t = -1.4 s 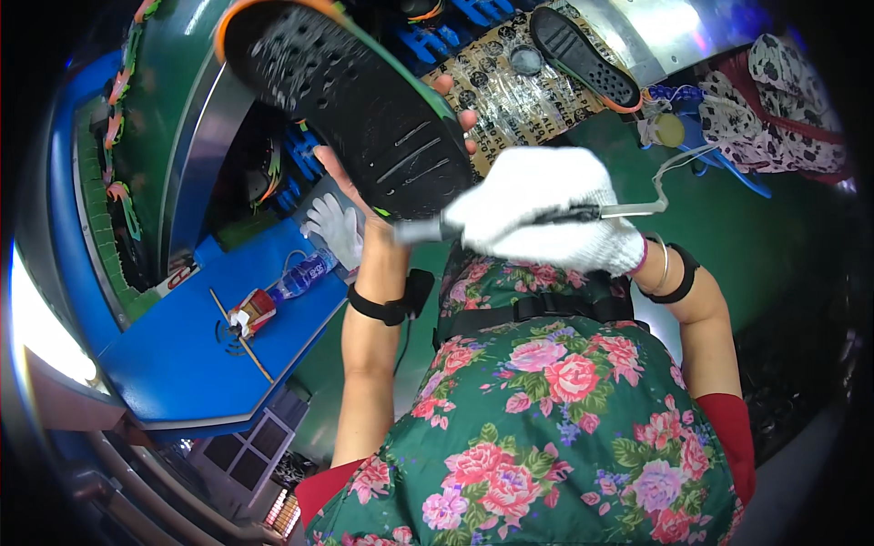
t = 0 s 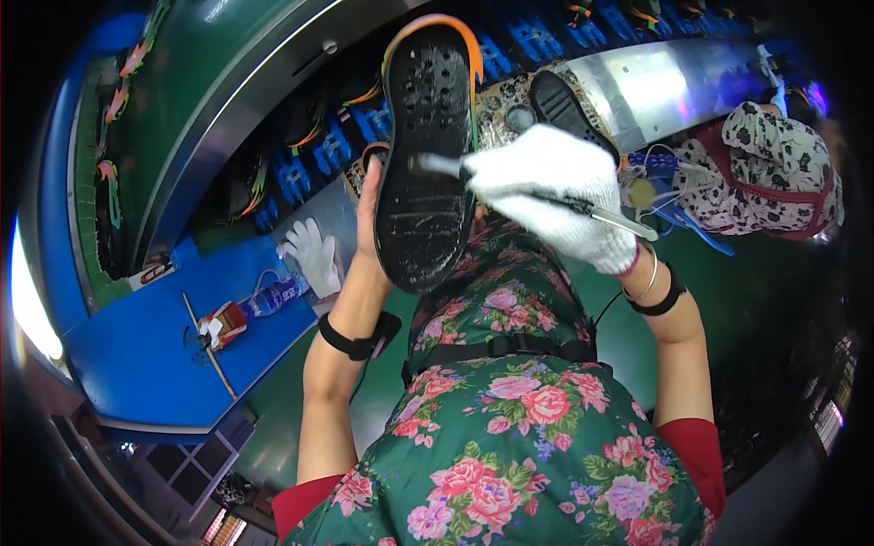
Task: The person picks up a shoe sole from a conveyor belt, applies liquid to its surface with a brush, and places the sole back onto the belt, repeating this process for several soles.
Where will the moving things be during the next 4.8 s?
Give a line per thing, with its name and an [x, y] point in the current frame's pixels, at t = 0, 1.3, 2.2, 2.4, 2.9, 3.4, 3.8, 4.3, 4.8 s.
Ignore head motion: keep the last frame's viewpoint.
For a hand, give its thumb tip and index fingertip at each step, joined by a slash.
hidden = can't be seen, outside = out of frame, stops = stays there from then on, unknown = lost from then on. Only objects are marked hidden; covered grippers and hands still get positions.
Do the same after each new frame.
brush with feed tube: [485, 175] [514, 187] [579, 170] [534, 166] [466, 168] [423, 183] [428, 192] [452, 189] [461, 221]
black sole with orange heel: hidden hidden outside [332, 31] [427, 184] [439, 169] [429, 173] [430, 167] [417, 170]
left hand: [356, 160]/[441, 145] [213, 25]/[239, 10] [255, 17]/[272, 16] [311, 153]/[258, 115] [380, 205]/[423, 162] [377, 195]/[456, 158] [363, 200]/[456, 166] [367, 194]/[450, 162] [344, 181]/[457, 164]
right hand: [498, 195]/[487, 181] [526, 192]/[517, 175] [581, 178]/[573, 152] [553, 181]/[540, 144] [476, 189]/[470, 167] [454, 217]/[437, 190] [469, 220]/[451, 180] [463, 233]/[440, 208] [480, 254]/[460, 236]

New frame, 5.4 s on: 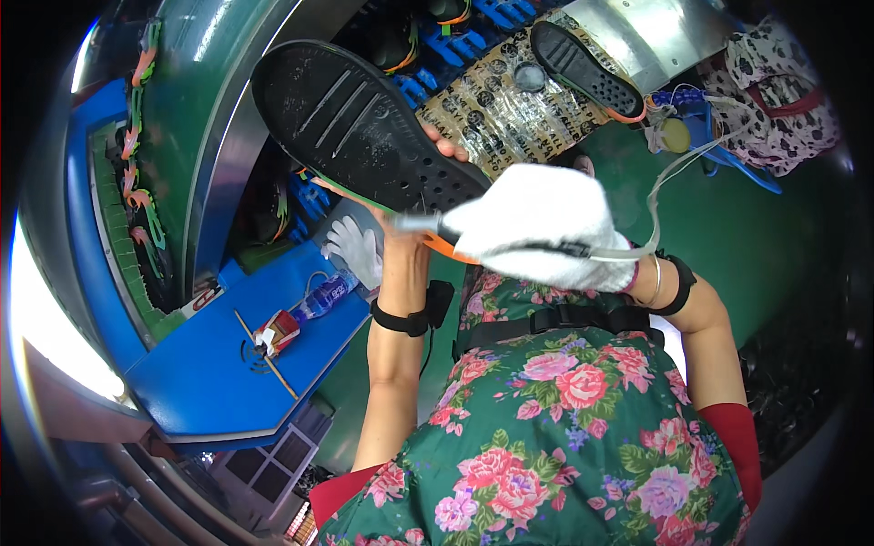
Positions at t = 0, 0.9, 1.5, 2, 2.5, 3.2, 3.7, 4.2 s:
brush with feed tube: [464, 229] [483, 213] [476, 233] [505, 215] [496, 262] [478, 257] [511, 141] [515, 163]
black sole with orange heel: [369, 143] [333, 133] [339, 124] [357, 117] [398, 118] [444, 135] [458, 159] [465, 151]
left hand: [314, 186]/[422, 131] [317, 154]/[397, 115] [303, 150]/[383, 102] [313, 146]/[407, 97] [331, 127]/[433, 103] [355, 106]/[468, 104] [421, 161]/[459, 142] [420, 188]/[453, 149]
right hand: [482, 256]/[462, 240] [499, 234]/[488, 215] [491, 263]/[475, 248] [517, 233]/[511, 219] [515, 274]/[500, 260] [511, 277]/[486, 277] [520, 164]/[510, 143] [525, 192]/[511, 173]

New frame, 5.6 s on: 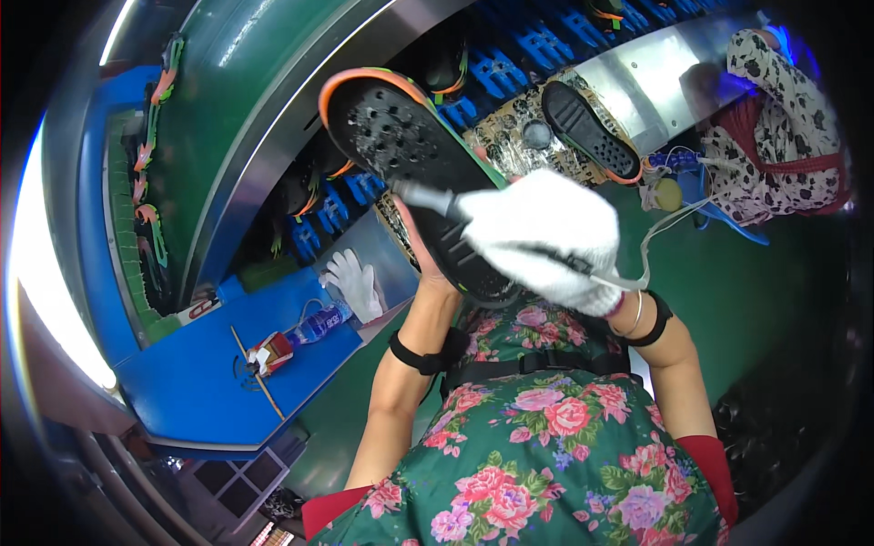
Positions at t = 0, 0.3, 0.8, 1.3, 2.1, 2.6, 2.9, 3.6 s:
brush with feed tube: [467, 210] [471, 217] [469, 292] [475, 276] [463, 313] [449, 220] [436, 247] [551, 206]
black sole with orange heel: [426, 180] [403, 178] [384, 176] [398, 170] [437, 179] [431, 201] [371, 222] hidden
left hand: [388, 198]/[458, 148] [364, 195]/[433, 135] [349, 188]/[420, 131] [340, 189]/[446, 142] [373, 162]/[444, 146] [381, 211]/[435, 182] [323, 263]/[394, 208] [228, 85]/[267, 56]
right hand: [499, 244]/[474, 223] [490, 258]/[472, 230] [484, 317]/[469, 311] [487, 305]/[467, 299] [489, 330]/[473, 326] [470, 235]/[454, 224] [462, 245]/[444, 230] [557, 210]/[550, 193]

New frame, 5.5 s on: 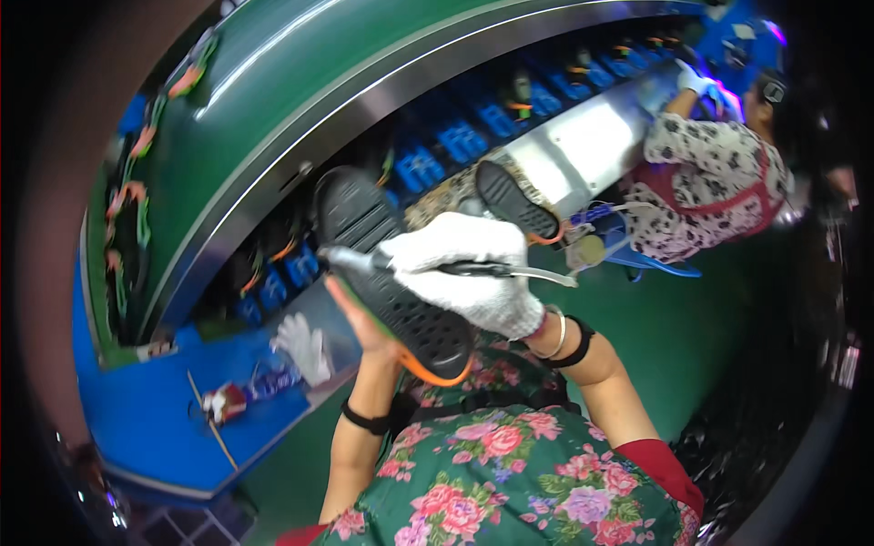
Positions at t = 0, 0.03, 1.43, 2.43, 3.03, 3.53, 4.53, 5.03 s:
brush with feed tube: [396, 262] [395, 260] [379, 272] [400, 320] [404, 318] [416, 307] [419, 324] [436, 302]
black sole with orange heel: [392, 277] [394, 276] [377, 264] [360, 260] [341, 246] [324, 241] [332, 229] [340, 224]
left hand: [325, 281]/[367, 241] [326, 281]/[368, 240] [327, 290]/[391, 249] [341, 279]/[408, 265] [288, 278]/[386, 244] [267, 278]/[363, 233] [263, 263]/[371, 214] [271, 252]/[374, 202]
right hand: [404, 285]/[396, 270] [409, 280]/[398, 263] [392, 309]/[371, 291] [415, 339]/[392, 327] [419, 343]/[403, 330] [436, 320]/[427, 312] [448, 350]/[438, 337] [454, 319]/[450, 307]

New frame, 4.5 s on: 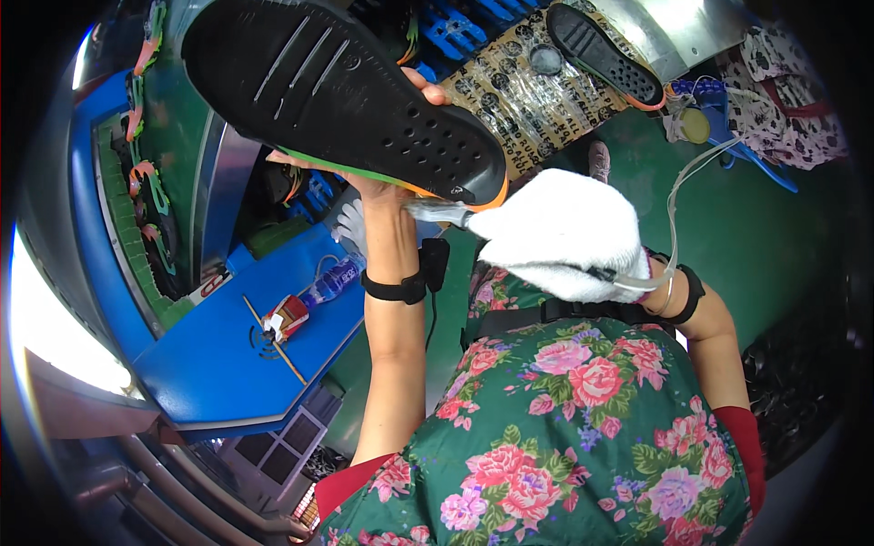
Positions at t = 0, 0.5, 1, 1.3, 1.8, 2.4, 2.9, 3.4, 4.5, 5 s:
brush with feed tube: [483, 225] [508, 191] [521, 223] [509, 224] [496, 233] [516, 150] [515, 159] [458, 76] [450, 181] [463, 173]
black sole with orange heel: [348, 106] [364, 95] [374, 83] [393, 81] [453, 113] [446, 119] [470, 142] [460, 133] [399, 97] [359, 107]
left hand: [270, 174]/[399, 75] [281, 155]/[405, 59] [282, 134]/[436, 69] [275, 119]/[443, 55] [340, 68]/[467, 55] [396, 98]/[467, 89] [393, 157]/[469, 121] [401, 163]/[482, 106] [367, 136]/[463, 78] [331, 133]/[409, 51]
right hand: [525, 260]/[511, 249] [533, 216]/[528, 200] [544, 226]/[541, 213] [531, 245]/[520, 233] [524, 265]/[506, 259] [543, 166]/[532, 149] [544, 188]/[528, 173] [517, 174]/[473, 130] [484, 216]/[447, 203] [485, 232]/[460, 212]

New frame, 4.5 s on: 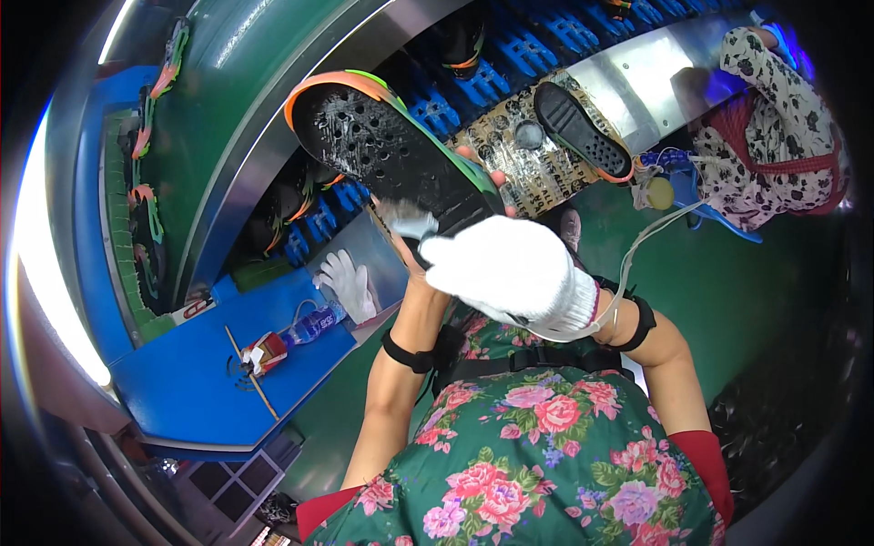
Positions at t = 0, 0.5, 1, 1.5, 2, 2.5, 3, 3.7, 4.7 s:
brush with feed tube: [442, 242] [454, 236] [459, 301] [456, 270] [464, 313] [453, 159] [470, 204] [563, 201] [622, 172]
black sole with orange heel: [403, 164] [369, 167] [379, 172] [419, 180] [465, 176] [427, 193] [196, 233] hidden hidden
left hand: [371, 194]/[459, 153] [340, 186]/[418, 124] [324, 203]/[413, 130] [342, 182]/[449, 150] [384, 181]/[425, 171] [375, 204]/[435, 181] [172, 296]/[201, 210] outside outside
right hand: [467, 273]/[439, 260] [467, 286]/[449, 268] [481, 311]/[466, 303] [479, 305]/[456, 297] [483, 332]/[455, 335] [477, 188]/[457, 178] [489, 217]/[478, 195] [576, 208]/[570, 192] [635, 181]/[638, 165]

